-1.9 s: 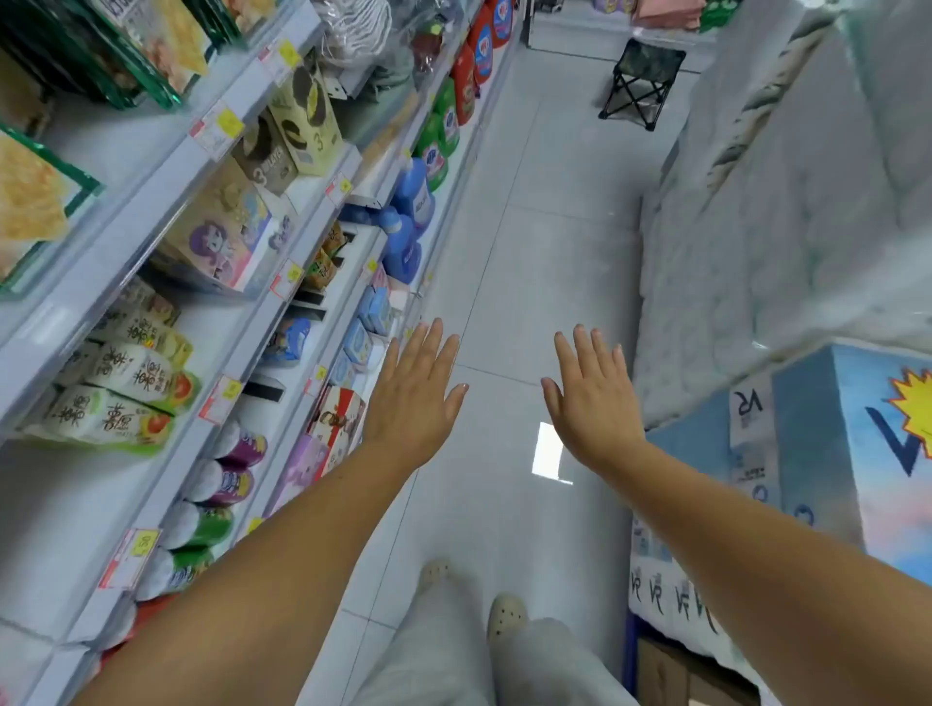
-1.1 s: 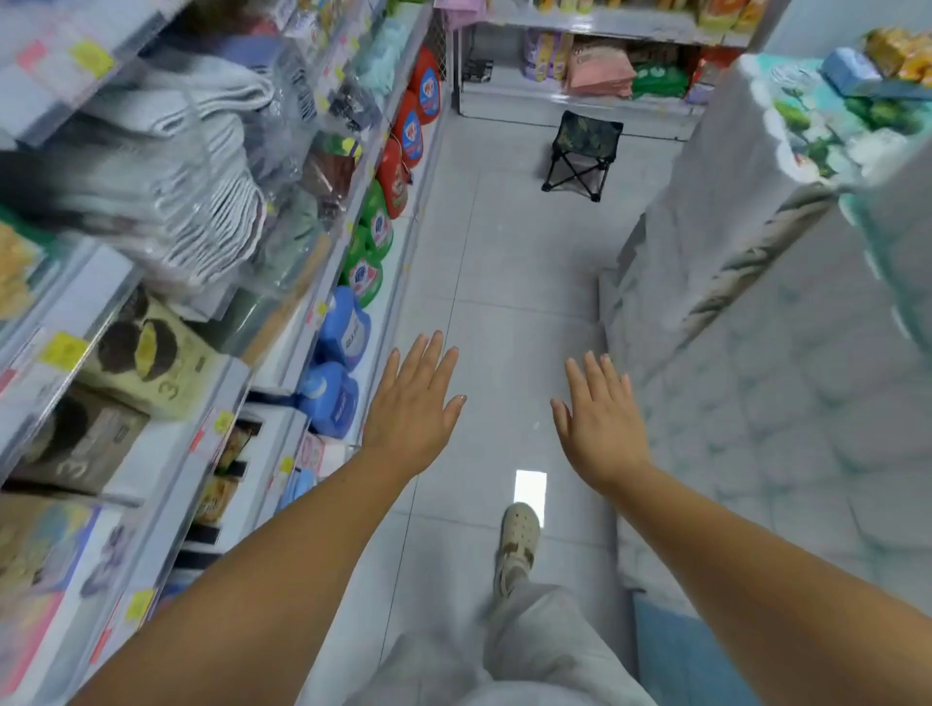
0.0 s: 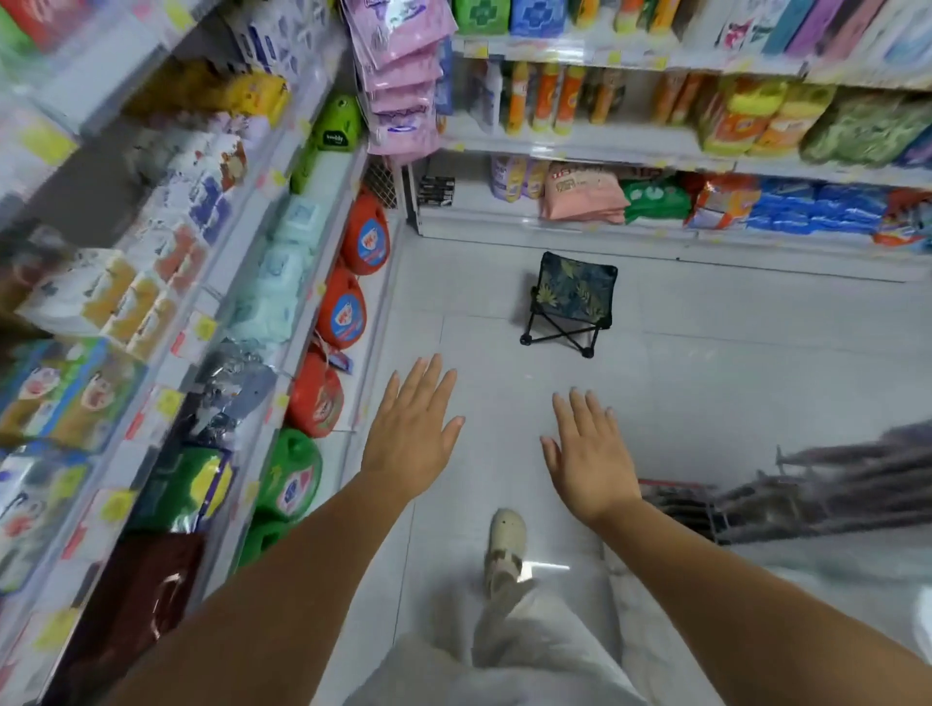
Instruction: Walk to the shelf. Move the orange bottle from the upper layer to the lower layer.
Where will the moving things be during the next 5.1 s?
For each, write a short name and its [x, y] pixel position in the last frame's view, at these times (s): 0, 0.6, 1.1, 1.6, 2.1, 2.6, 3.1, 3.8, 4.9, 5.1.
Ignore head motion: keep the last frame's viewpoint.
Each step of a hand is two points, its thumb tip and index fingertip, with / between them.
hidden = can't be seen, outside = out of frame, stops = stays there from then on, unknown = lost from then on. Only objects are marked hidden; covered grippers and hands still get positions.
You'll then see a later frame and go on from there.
orange bottle with red cap: [629, 15] [629, 15] [629, 15] [629, 15] [629, 15] [629, 15] [629, 15] [629, 15] outside [648, 5]
left hand: [457, 415]/[447, 368] [464, 199]/[458, 185] [483, 110]/[480, 105] [531, 66]/[531, 63] [557, 44]/[562, 40] [585, 28]/[581, 35] [594, 40]/[585, 41] stops
right hand: [548, 433]/[560, 401] [543, 192]/[552, 188] [554, 119]/[565, 128] [582, 62]/[593, 86] [602, 43]/[613, 61] [630, 22]/[636, 35] [641, 43]/[638, 52] [633, 50]/[639, 39] outside [625, 31]/[647, 6]

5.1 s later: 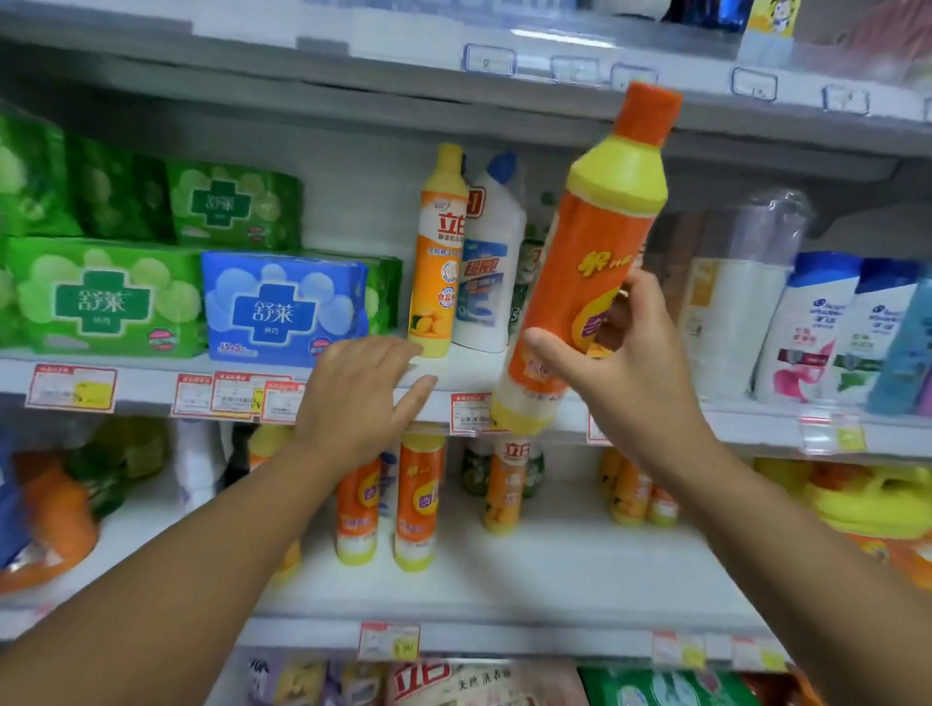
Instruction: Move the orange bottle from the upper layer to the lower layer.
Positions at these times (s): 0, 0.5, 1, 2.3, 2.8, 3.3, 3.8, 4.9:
orange bottle with red cap: [587, 265] [559, 510] [569, 507] stops
orange bottle with yellow cap: [606, 261] [606, 261] [606, 261] [633, 423] [630, 520] stops
orange bottle with yellow cap: [438, 252] [438, 252] [438, 252] [438, 252] [438, 252] [438, 252] [438, 252] [732, 480]
right hand: [526, 332]/[583, 271] [539, 542]/[563, 506] [547, 542]/[575, 505] [551, 490]/[593, 441] [595, 549]/[628, 526] [611, 554]/[660, 538] [460, 292]/[478, 273] [663, 529]/[695, 478]

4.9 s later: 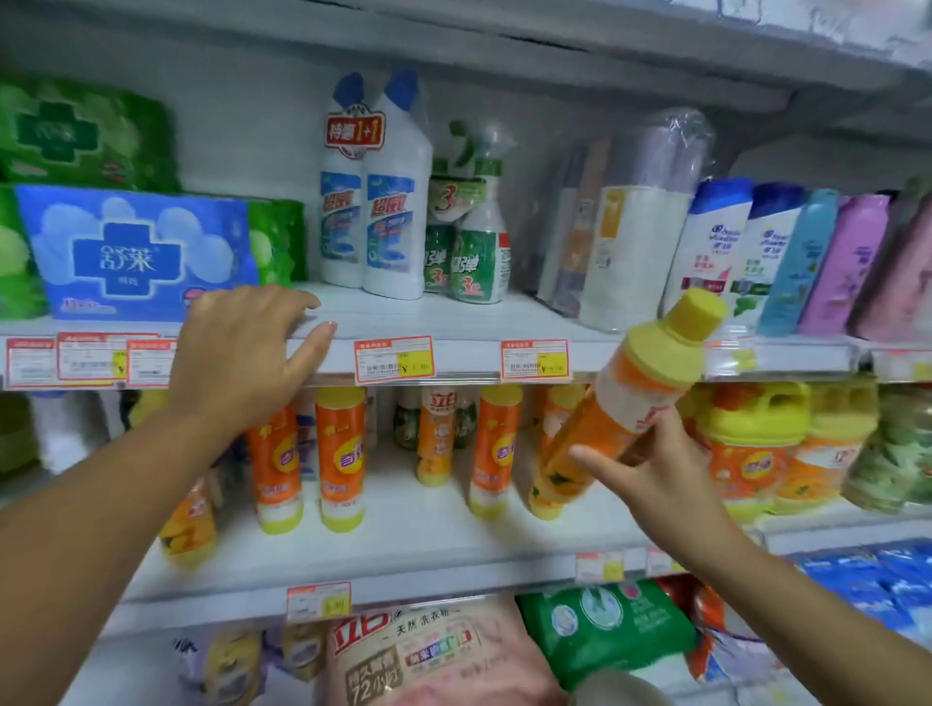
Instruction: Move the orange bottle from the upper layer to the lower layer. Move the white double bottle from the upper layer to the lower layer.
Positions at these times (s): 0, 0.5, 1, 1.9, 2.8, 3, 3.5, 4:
orange bottle with yellow cap: [626, 399] [612, 453] [596, 455] stops
white double bottle with blue caps: [376, 189] [376, 189] [376, 189] [373, 190] [469, 252] [457, 460] [440, 478] [460, 454]
left hand: [329, 323]/[309, 308] [332, 319]/[307, 299] [331, 320]/[311, 304] [326, 322]/[314, 308] [321, 332]/[305, 305] [314, 343]/[302, 289] stops
right hand: [571, 456]/[602, 404] [580, 477]/[610, 455] [582, 463]/[613, 455] [367, 220]/[392, 212] [521, 364]/[557, 304] [503, 530]/[529, 487] [479, 520]/[499, 496] [464, 488]/[494, 474]

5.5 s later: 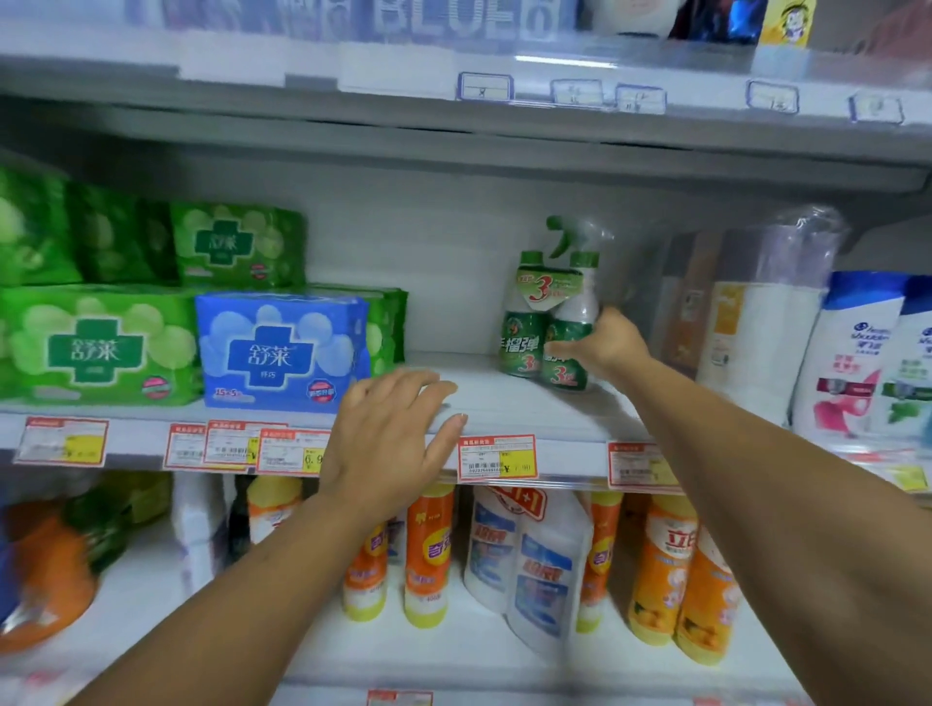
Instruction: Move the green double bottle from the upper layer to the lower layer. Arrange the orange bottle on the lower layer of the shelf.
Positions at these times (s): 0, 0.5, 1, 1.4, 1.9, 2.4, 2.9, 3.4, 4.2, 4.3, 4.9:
orange bottle with yellow cap: [663, 568] [663, 568] [663, 568] [663, 568] [663, 568] [663, 568] [663, 568] [663, 568] [663, 568] [675, 552] [726, 563]
orange bottle with yellow cap: [712, 590] [712, 590] [712, 590] [712, 590] [712, 590] [712, 590] [712, 590] [718, 543] [706, 532] [692, 531] [692, 531]
green double spray bottle: [552, 313] [561, 272] [448, 577] [414, 577] [415, 576] [399, 571] stops
left hand: [456, 413]/[448, 389] [486, 385]/[431, 308] [433, 699]/[391, 549] [398, 666]/[369, 571] [403, 654]/[369, 569] [500, 655]/[490, 595] [566, 705]/[549, 672] [549, 690]/[541, 670] [558, 682]/[550, 671] stops
right hand: [542, 350]/[582, 326] [575, 361]/[616, 264] outside/[489, 569] [425, 663]/[437, 563] [426, 652]/[446, 555] [595, 630]/[601, 604] [701, 623]/[731, 579] [688, 592]/[709, 565] [695, 589]/[720, 564] [656, 592]/[686, 562] [688, 610]/[721, 595]

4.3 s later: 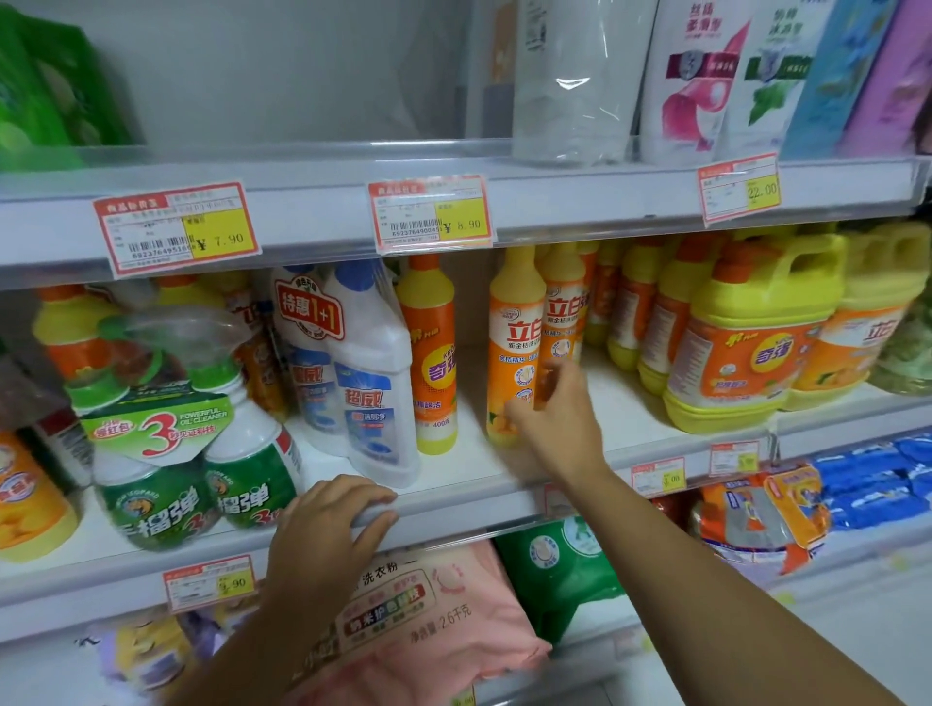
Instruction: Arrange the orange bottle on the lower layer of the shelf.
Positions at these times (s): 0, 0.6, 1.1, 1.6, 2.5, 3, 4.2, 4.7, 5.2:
orange bottle with red cap: [430, 354] [430, 354] [430, 354] [430, 354] [431, 351] [501, 342] [620, 312] [600, 304] [603, 302]
orange bottle with yellow cap: [514, 345] [572, 348] [570, 338] stops
left hand: [393, 510]/[395, 497] [392, 511]/[395, 497] [390, 510]/[394, 497] [392, 509]/[394, 495] [383, 516]/[389, 496] [404, 510]/[404, 488] [532, 484]/[516, 444] [541, 484]/[521, 451] [539, 487]/[522, 453]
right hand: [506, 396]/[540, 362] [540, 407]/[576, 386] [536, 391]/[569, 363] [537, 386]/[574, 368] [421, 398]/[456, 349] [467, 402]/[506, 352] [590, 360]/[623, 323] [574, 356]/[596, 327] [574, 355]/[598, 325]

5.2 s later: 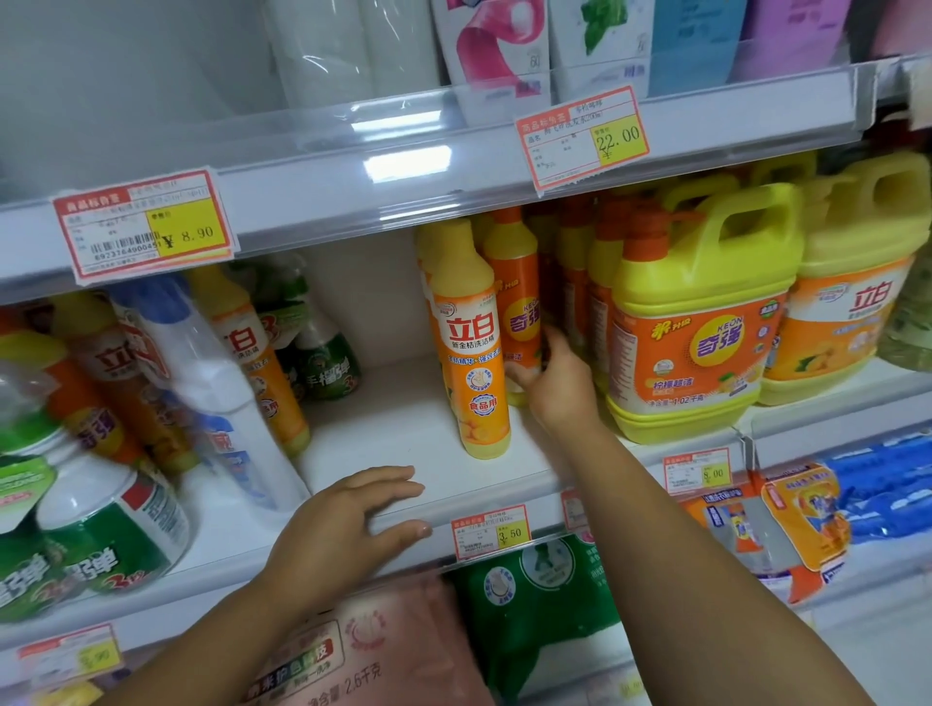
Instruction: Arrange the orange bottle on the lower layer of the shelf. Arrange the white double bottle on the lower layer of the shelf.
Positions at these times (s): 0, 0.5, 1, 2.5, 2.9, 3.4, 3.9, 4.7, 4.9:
white double bottle with blue caps: [204, 390] [204, 390] [204, 390] [204, 390] [204, 390] [204, 390] [204, 390] [231, 374] [228, 369]
green double spray bottle: [66, 502] [66, 502] [66, 502] [66, 502] [66, 502] [66, 502] [66, 502] [119, 474] [181, 454]
orange bottle with yellow cap: [256, 361] [256, 361] [256, 361] [341, 348] [414, 323] [402, 311] [361, 323] stops
left hand: [429, 529]/[428, 484] [415, 538]/[419, 493] [228, 535]/[200, 499] [141, 550]/[122, 492] [141, 539]/[134, 492] [145, 537]/[138, 493] [101, 557]/[99, 499] [93, 561]/outside [146, 543]/[14, 468]
right hand: [499, 362]/[531, 324] [532, 355]/[560, 322] [283, 469]/[293, 400] [284, 419]/[316, 377] [374, 379]/[402, 345] [372, 366]/[403, 328] [266, 417]/[287, 380] [261, 419]/[278, 389] [264, 419]/[276, 379]

